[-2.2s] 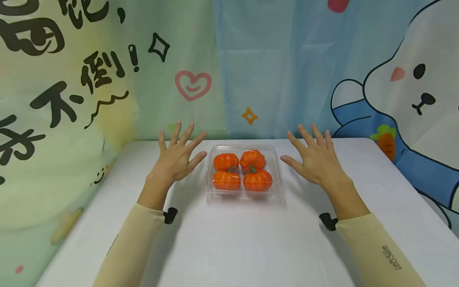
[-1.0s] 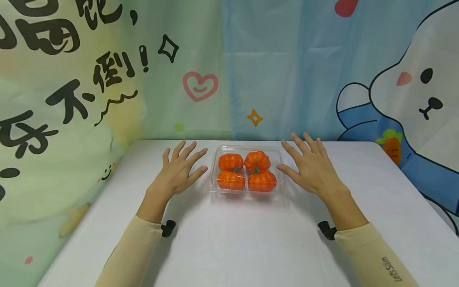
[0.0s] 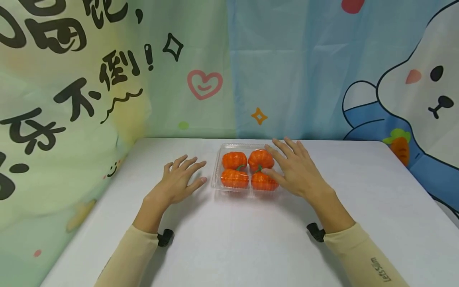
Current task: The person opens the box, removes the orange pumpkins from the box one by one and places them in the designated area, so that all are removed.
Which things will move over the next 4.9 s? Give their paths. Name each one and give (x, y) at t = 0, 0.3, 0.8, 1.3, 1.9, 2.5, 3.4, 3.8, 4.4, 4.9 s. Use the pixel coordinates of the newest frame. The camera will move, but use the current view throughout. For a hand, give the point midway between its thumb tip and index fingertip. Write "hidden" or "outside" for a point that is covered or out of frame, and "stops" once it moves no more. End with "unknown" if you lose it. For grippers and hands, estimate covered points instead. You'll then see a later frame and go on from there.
left hand: (212, 170) (213, 174) (214, 183) (214, 187) (216, 187) (216, 185) (217, 185) (219, 185) stops
right hand: (269, 159) (264, 162) (251, 168) (241, 175) (234, 187) (232, 190) (234, 185) (235, 184) (235, 183) (236, 180)

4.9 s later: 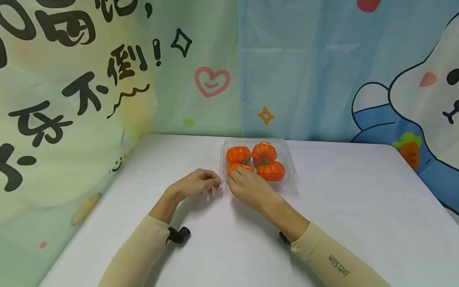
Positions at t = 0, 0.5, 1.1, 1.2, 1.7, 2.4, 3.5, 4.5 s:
right hand: (241, 180) (242, 180) (241, 179) (241, 178) (241, 178) (238, 171) (272, 172) (282, 174)

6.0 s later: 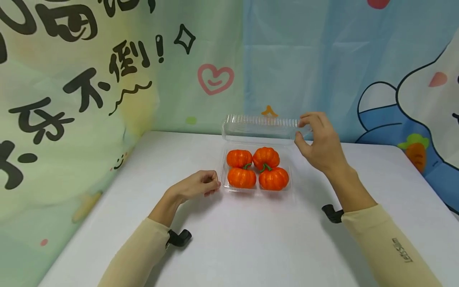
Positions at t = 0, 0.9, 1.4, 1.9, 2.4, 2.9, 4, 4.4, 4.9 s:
small orange pumpkin: (273, 179) (273, 179) (273, 179) (273, 179) (273, 179) (273, 179) (273, 179) (281, 196) (282, 197)
left hand: (223, 186) (222, 190) (221, 193) (221, 195) stops
right hand: (304, 129) (295, 129) (295, 139) (290, 144) (285, 151) (288, 152) (282, 177) (279, 186) (280, 188)

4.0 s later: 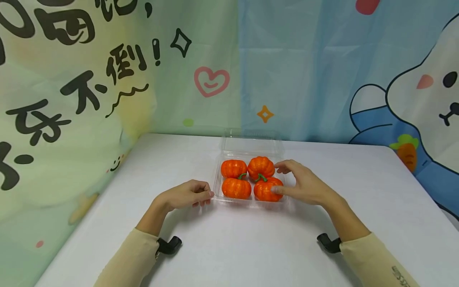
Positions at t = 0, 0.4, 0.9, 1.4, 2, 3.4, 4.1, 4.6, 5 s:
small orange pumpkin: (268, 189) (269, 189) (268, 189) (267, 189) (267, 181) (292, 159) (309, 153) (316, 153) (318, 153)
right hand: (277, 177) (274, 186) (275, 188) (273, 185) (273, 179) (302, 164) (318, 157) (323, 156) (324, 155)

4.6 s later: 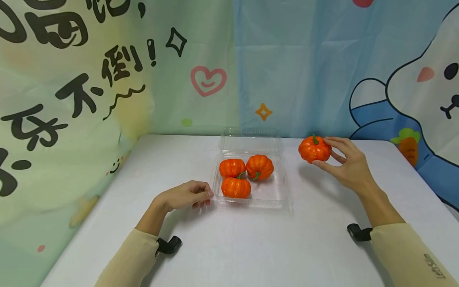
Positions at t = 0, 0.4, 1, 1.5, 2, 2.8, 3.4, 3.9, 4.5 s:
right hand: (323, 153) (324, 151) (324, 154) (321, 156) (321, 155) (314, 149) (302, 150) (293, 153) (280, 158)

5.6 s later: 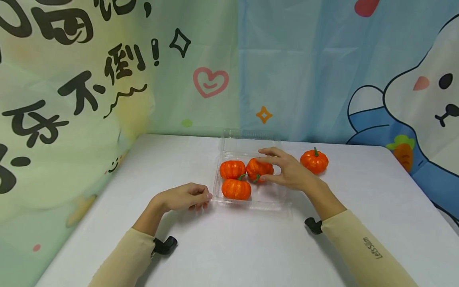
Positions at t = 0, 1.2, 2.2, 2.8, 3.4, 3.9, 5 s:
small orange pumpkin: (260, 170) (261, 172) (267, 164) (276, 161) (290, 157) (305, 157) (339, 151)
right hand: (263, 169) (265, 173) (273, 165) (283, 163) (299, 161) (312, 161) (346, 153)

